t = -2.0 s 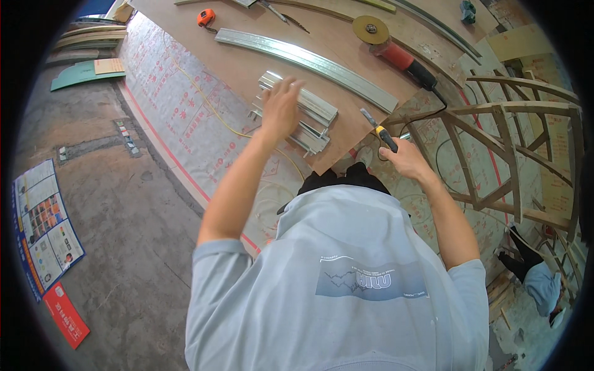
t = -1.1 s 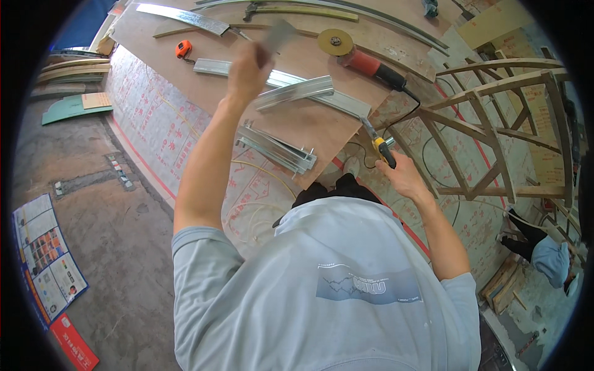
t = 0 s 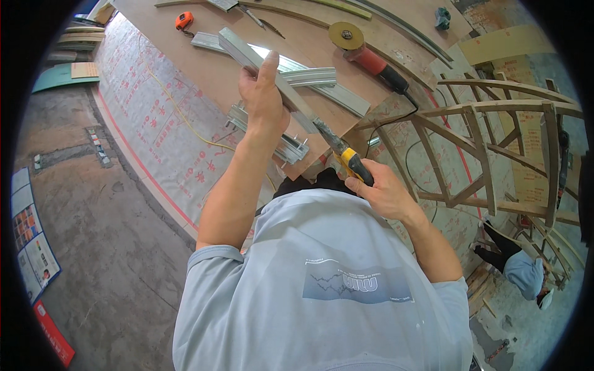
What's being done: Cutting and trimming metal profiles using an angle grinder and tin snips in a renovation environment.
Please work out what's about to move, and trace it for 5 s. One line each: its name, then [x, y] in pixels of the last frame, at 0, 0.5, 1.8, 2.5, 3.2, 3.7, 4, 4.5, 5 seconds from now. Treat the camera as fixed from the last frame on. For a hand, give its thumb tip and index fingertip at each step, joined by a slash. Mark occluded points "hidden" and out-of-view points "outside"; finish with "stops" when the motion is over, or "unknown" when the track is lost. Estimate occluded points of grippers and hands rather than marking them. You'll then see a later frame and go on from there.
yellow and black tin snips: [347, 156] [347, 156] [347, 159] [347, 162] [346, 160] [376, 126] [381, 101] [347, 156] [343, 152]
short galvanized metal channel: [271, 80] [272, 82] [251, 89] [249, 96] [249, 100] [313, 133] [308, 86] [273, 73] [273, 79]
left hand: [271, 53]/[264, 61] [274, 57]/[265, 65] [233, 69]/[249, 49] [228, 76]/[247, 56] [226, 79]/[245, 63] [292, 125]/[293, 95] [310, 111]/[294, 91] [281, 53]/[270, 58] [283, 59]/[274, 64]
right hand: [345, 182]/[356, 181] [344, 177]/[355, 181] [350, 185]/[359, 180] [350, 188]/[359, 181] [349, 181]/[359, 178] [392, 143]/[392, 139] [396, 123]/[399, 115] [351, 186]/[345, 180] [342, 180]/[348, 180]

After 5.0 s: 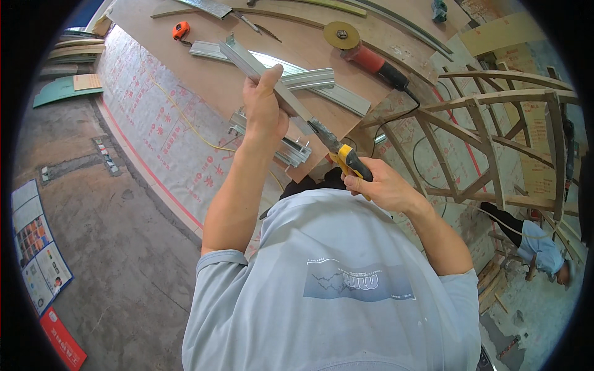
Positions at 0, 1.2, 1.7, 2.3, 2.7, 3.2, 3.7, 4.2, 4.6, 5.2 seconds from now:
yellow and black tin snips: [343, 154] [344, 152] [351, 153] [345, 159] [346, 161] [348, 159] [348, 116] [311, 70] [329, 84] [356, 157]
short galvanized metal channel: [269, 85] [284, 70] [251, 88] [255, 100] [262, 97] [268, 100] [247, 138] [268, 137] [277, 139] [277, 139]
short galvanized metal channel: [297, 81] [297, 81] [297, 81] [297, 81] [297, 81] [297, 81] [297, 81] [281, 82] [287, 90] [251, 98]
left hand: [278, 65]/[270, 70] [309, 82]/[291, 71] [237, 64]/[241, 56] [224, 79]/[226, 58] [225, 84]/[228, 60] [230, 94]/[230, 68] [254, 122]/[232, 116] [278, 119]/[239, 135] [258, 125]/[242, 131] [253, 73]/[246, 76]
right hand: [343, 181]/[350, 181] [343, 172]/[356, 180] [355, 177]/[358, 181] [350, 186]/[357, 180] [350, 188]/[352, 177] [352, 175]/[360, 173] [357, 136]/[359, 127] [326, 89]/[319, 71] [328, 113]/[330, 108] [369, 186]/[358, 176]

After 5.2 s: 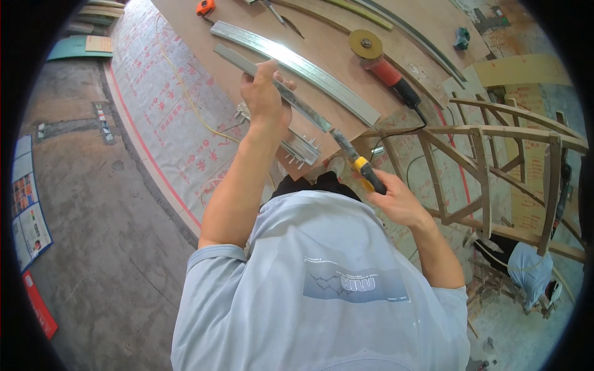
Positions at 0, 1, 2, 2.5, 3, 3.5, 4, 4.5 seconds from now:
yellow and black tin snips: [360, 164] [354, 161] [369, 158] [367, 165] [365, 169] [365, 177] [391, 118] [392, 119]
short galvanized metal channel: [276, 86] [283, 92] [282, 85] [301, 95] [305, 97] [410, 154] [350, 130] [354, 134]
left hand: [274, 62]/[266, 65] [279, 66]/[272, 73] [261, 60]/[264, 52] [268, 57]/[282, 62] [273, 59]/[288, 64] [346, 143]/[369, 116] [337, 139]/[328, 115] [337, 142]/[330, 121]
right hand: [368, 194]/[358, 183] [357, 189]/[360, 181] [375, 180]/[372, 185] [376, 189]/[369, 190] [371, 191]/[368, 197] [369, 189]/[372, 185] [410, 139]/[412, 136] [412, 140]/[410, 133]

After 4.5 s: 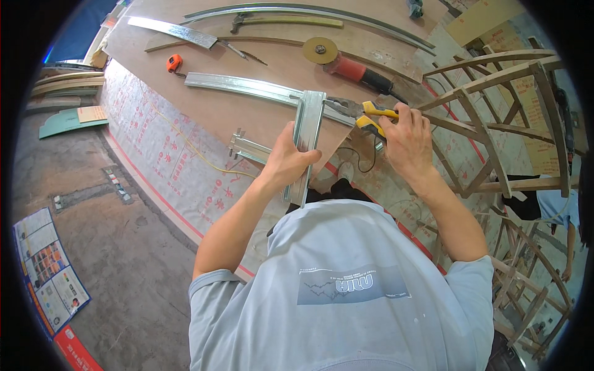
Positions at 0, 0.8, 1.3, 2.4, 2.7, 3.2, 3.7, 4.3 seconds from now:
yellow and black tin snips: [365, 114] [349, 170] [337, 164] [347, 153] [348, 161] [349, 167] [350, 168] [344, 186]
short galvanized metal channel: [304, 146] [244, 113] [248, 112] [246, 110] [254, 118] [263, 119] [266, 118] [305, 120]
left hand: [317, 153]/[308, 135] [244, 91]/[238, 97] [246, 85]/[237, 98] [257, 101]/[246, 96] [232, 96]/[244, 89] [240, 93]/[256, 90] [242, 91]/[259, 88] [326, 110]/[328, 104]
right hand: [390, 127]/[387, 120] [356, 199]/[354, 191] [345, 191]/[344, 177] [357, 176]/[364, 176] [359, 180]/[362, 184] [362, 188]/[363, 193] [361, 187]/[363, 194] [358, 200]/[367, 207]

